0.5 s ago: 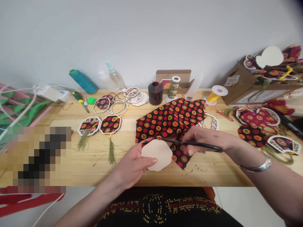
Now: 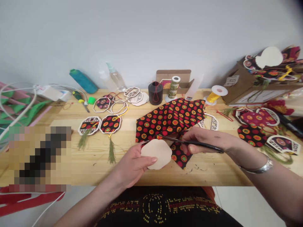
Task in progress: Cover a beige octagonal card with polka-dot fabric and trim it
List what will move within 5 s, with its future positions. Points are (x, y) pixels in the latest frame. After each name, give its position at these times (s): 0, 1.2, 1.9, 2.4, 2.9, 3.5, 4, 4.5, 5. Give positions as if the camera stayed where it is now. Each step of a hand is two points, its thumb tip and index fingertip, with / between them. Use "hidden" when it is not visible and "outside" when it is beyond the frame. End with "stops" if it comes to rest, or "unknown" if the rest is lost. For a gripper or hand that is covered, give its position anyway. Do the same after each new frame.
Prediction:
black-handled scissors: (188, 143) (186, 144) (187, 144) (188, 144) (189, 144) (194, 146) (196, 146) (195, 146) (193, 149)
right hand: (186, 152)/(193, 155) (185, 159)/(190, 157) (189, 159)/(194, 156) (191, 159)/(199, 151) (191, 159)/(202, 151) (195, 163)/(203, 151) (197, 162)/(204, 152) (198, 162)/(201, 154) (193, 166)/(200, 155)

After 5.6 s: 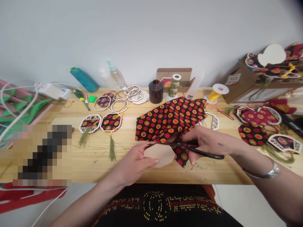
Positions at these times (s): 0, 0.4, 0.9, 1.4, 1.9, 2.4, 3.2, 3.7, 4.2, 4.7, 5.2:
beige octagonal card with fabric backing: (159, 155) (159, 156) (160, 156) (162, 158) (160, 153) (166, 152) (176, 161) (177, 154) (180, 145) (175, 150) (173, 149)
black-handled scissors: (188, 148) (190, 148) (189, 149) (191, 149) (188, 124) (182, 126) stops
left hand: (162, 160)/(166, 146) (163, 160)/(165, 148) (163, 160)/(166, 148) (165, 163)/(170, 150) (162, 159)/(165, 146) (170, 158)/(172, 135) (176, 166)/(178, 132) (175, 136)/(182, 144) (162, 129)/(177, 137) (180, 155)/(170, 138) (178, 157)/(175, 138)
right hand: (185, 160)/(193, 160) (187, 162)/(196, 161) (187, 164)/(197, 157) (186, 164)/(196, 156) (188, 129)/(195, 127) (174, 143)/(169, 135) (177, 152)/(185, 162) (180, 144)/(181, 150) (183, 137)/(182, 137) (179, 141)/(177, 143) (178, 141)/(177, 145)

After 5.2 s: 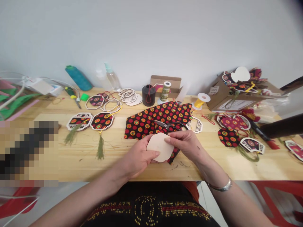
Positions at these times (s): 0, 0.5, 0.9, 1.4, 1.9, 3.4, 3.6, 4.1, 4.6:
beige octagonal card with fabric backing: (160, 147) (158, 148) (151, 143) (148, 140) (149, 140) (157, 148) stops
black-handled scissors: (169, 126) (169, 126) (169, 126) (170, 126) (179, 120) (190, 147) (189, 146) stops
left hand: (164, 153)/(162, 137) (162, 153)/(162, 138) (155, 148)/(153, 133) (150, 144)/(150, 129) (150, 145)/(150, 130) (158, 153)/(159, 140) stops
right hand: (165, 139)/(164, 143) (163, 139)/(161, 142) (176, 130)/(173, 126) (180, 134)/(174, 129) (186, 129)/(181, 124) (184, 163)/(180, 157) (184, 162)/(184, 160) (183, 157)/(183, 158) (184, 155)/(183, 158)

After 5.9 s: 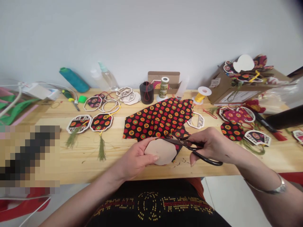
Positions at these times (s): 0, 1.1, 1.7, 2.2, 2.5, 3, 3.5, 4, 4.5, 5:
beige octagonal card with fabric backing: (160, 151) (162, 156) (163, 157) (164, 157) (164, 158) (162, 158) (148, 141) (153, 138) (160, 144) (157, 136)
black-handled scissors: (190, 146) (198, 143) (199, 146) (200, 147) (200, 147) (200, 146) (187, 126) (177, 126) (181, 129) (181, 129)
left hand: (161, 157)/(162, 141) (162, 161)/(168, 146) (162, 161)/(171, 148) (160, 162)/(170, 146) (161, 162)/(172, 153) (158, 164)/(171, 153) (150, 149)/(150, 131) (158, 142)/(152, 122) (164, 150)/(160, 127) (155, 139)/(157, 121)
right hand: (188, 157)/(191, 156) (191, 159)/(202, 149) (196, 165)/(201, 155) unknown

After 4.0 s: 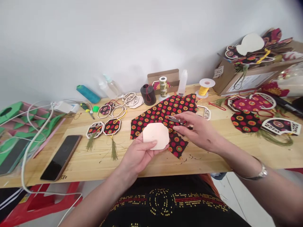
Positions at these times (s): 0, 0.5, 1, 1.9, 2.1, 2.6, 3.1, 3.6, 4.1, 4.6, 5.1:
beige octagonal card with fabric backing: (156, 136) (162, 141) (159, 134) (157, 110) (152, 103) (151, 85) (155, 83) stops
left hand: (160, 139)/(154, 122) (166, 146)/(161, 125) (157, 136)/(158, 120) (155, 108)/(157, 103) (150, 102)/(150, 99) (150, 83)/(153, 81) (151, 85)/(156, 78) (156, 87)/(161, 78) (157, 87)/(161, 78) (157, 88)/(161, 79) (154, 88)/(158, 77)
right hand: (175, 126)/(172, 119) (164, 130)/(165, 131) (160, 124)/(165, 127) (155, 96)/(160, 99) (150, 79)/(155, 94) (150, 77)/(154, 89) (155, 78)/(163, 84) (160, 83)/(164, 89) (160, 83)/(164, 89) (160, 83)/(165, 91) (164, 78)/(165, 86)

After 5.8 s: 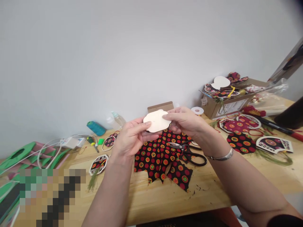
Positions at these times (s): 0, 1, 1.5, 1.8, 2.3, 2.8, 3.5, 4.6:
beige octagonal card with fabric backing: (157, 120) (157, 118) (158, 117) (162, 122) (163, 122) (162, 122) (162, 123) (158, 127)
left hand: (153, 124)/(158, 117) (153, 119)/(155, 113) (142, 114)/(163, 112) (135, 116)/(162, 110) (144, 112)/(164, 112) (144, 113)/(162, 112) (155, 119)/(163, 114) (157, 124)/(157, 114)
right hand: (162, 118)/(167, 123) (162, 113)/(165, 120) (163, 109)/(163, 116) (165, 116)/(170, 122) (167, 119)/(170, 122) (166, 119)/(167, 122) (166, 119)/(168, 123) (166, 124)/(167, 130)

